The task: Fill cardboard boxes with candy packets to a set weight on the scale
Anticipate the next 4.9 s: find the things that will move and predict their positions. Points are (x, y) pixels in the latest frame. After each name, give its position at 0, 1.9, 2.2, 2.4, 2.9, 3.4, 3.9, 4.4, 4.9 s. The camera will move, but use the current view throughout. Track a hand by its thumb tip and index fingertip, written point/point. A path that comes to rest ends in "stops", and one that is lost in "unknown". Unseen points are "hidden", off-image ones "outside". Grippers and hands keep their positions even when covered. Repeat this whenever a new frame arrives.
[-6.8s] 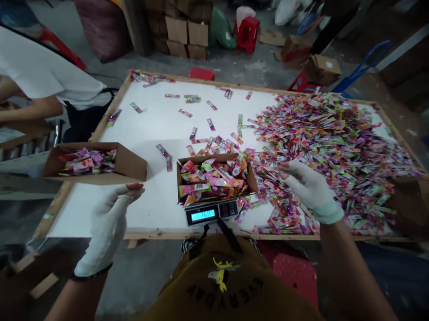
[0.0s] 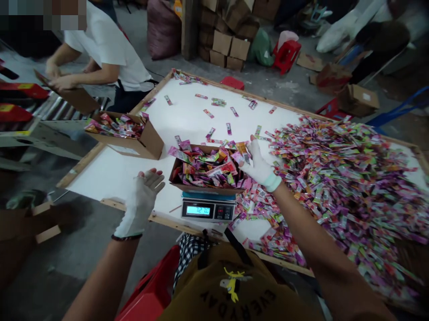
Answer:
left hand: (140, 172)/(152, 173) (159, 225)/(166, 224) unknown
right hand: (239, 162)/(252, 136) (207, 175)/(202, 163) (221, 175)/(212, 153) (249, 165)/(246, 153) (227, 183)/(247, 139) (214, 183)/(210, 166) (211, 185)/(205, 171) (248, 166)/(248, 154) (246, 174)/(246, 162)

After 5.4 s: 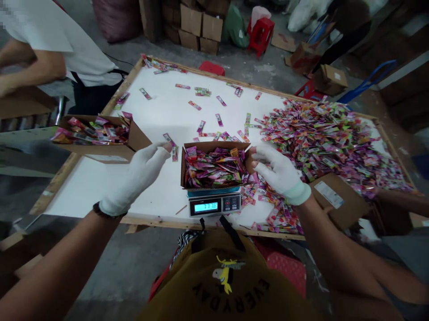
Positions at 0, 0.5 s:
left hand: (169, 149)/(174, 153) (196, 163)/(190, 168)
right hand: (252, 163)/(247, 152) (236, 159)/(227, 155)

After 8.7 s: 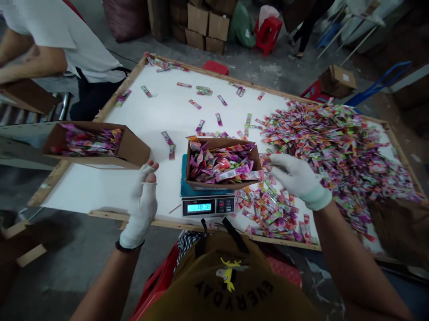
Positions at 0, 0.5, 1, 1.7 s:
left hand: (151, 175)/(156, 166) (163, 177)/(166, 170) (169, 176)/(171, 170) (168, 169)/(170, 163)
right hand: (270, 168)/(263, 162) (230, 165)/(225, 166) (235, 167)/(233, 167) (295, 169)/(294, 160)

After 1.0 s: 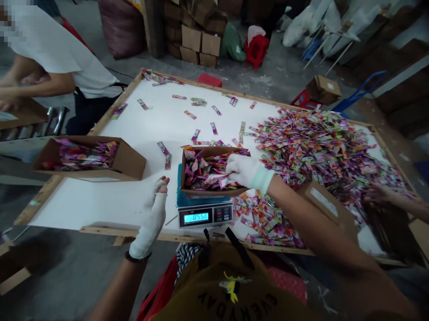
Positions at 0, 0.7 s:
right hand: (229, 175)/(227, 176) (287, 175)/(286, 166)

